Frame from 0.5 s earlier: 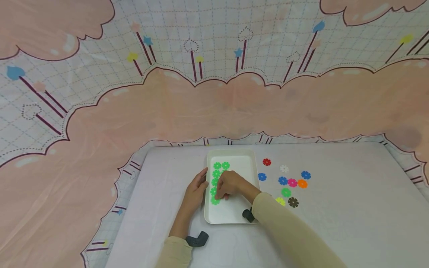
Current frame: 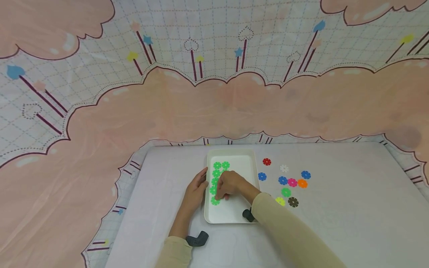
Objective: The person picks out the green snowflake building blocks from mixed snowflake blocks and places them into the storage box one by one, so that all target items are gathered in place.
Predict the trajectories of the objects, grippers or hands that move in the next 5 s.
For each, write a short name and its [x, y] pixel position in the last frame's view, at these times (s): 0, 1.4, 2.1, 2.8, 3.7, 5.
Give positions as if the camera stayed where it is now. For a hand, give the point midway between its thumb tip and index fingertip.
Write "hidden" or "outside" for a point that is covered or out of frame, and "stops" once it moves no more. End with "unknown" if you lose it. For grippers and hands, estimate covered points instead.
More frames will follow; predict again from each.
right hand: [213, 197] [227, 180] [248, 177] [270, 182] [282, 191] [282, 192]

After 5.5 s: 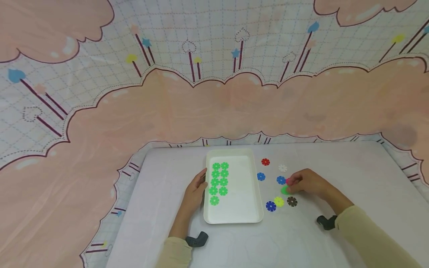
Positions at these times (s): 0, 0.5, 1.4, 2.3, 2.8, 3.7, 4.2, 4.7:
green snowflake block: [285, 190] [283, 186] [275, 183] [257, 184] [247, 185] [235, 187] [230, 189] [225, 194]
right hand: [282, 189] [279, 184] [270, 182] [252, 183] [242, 183] [230, 185] [226, 187] [221, 191]

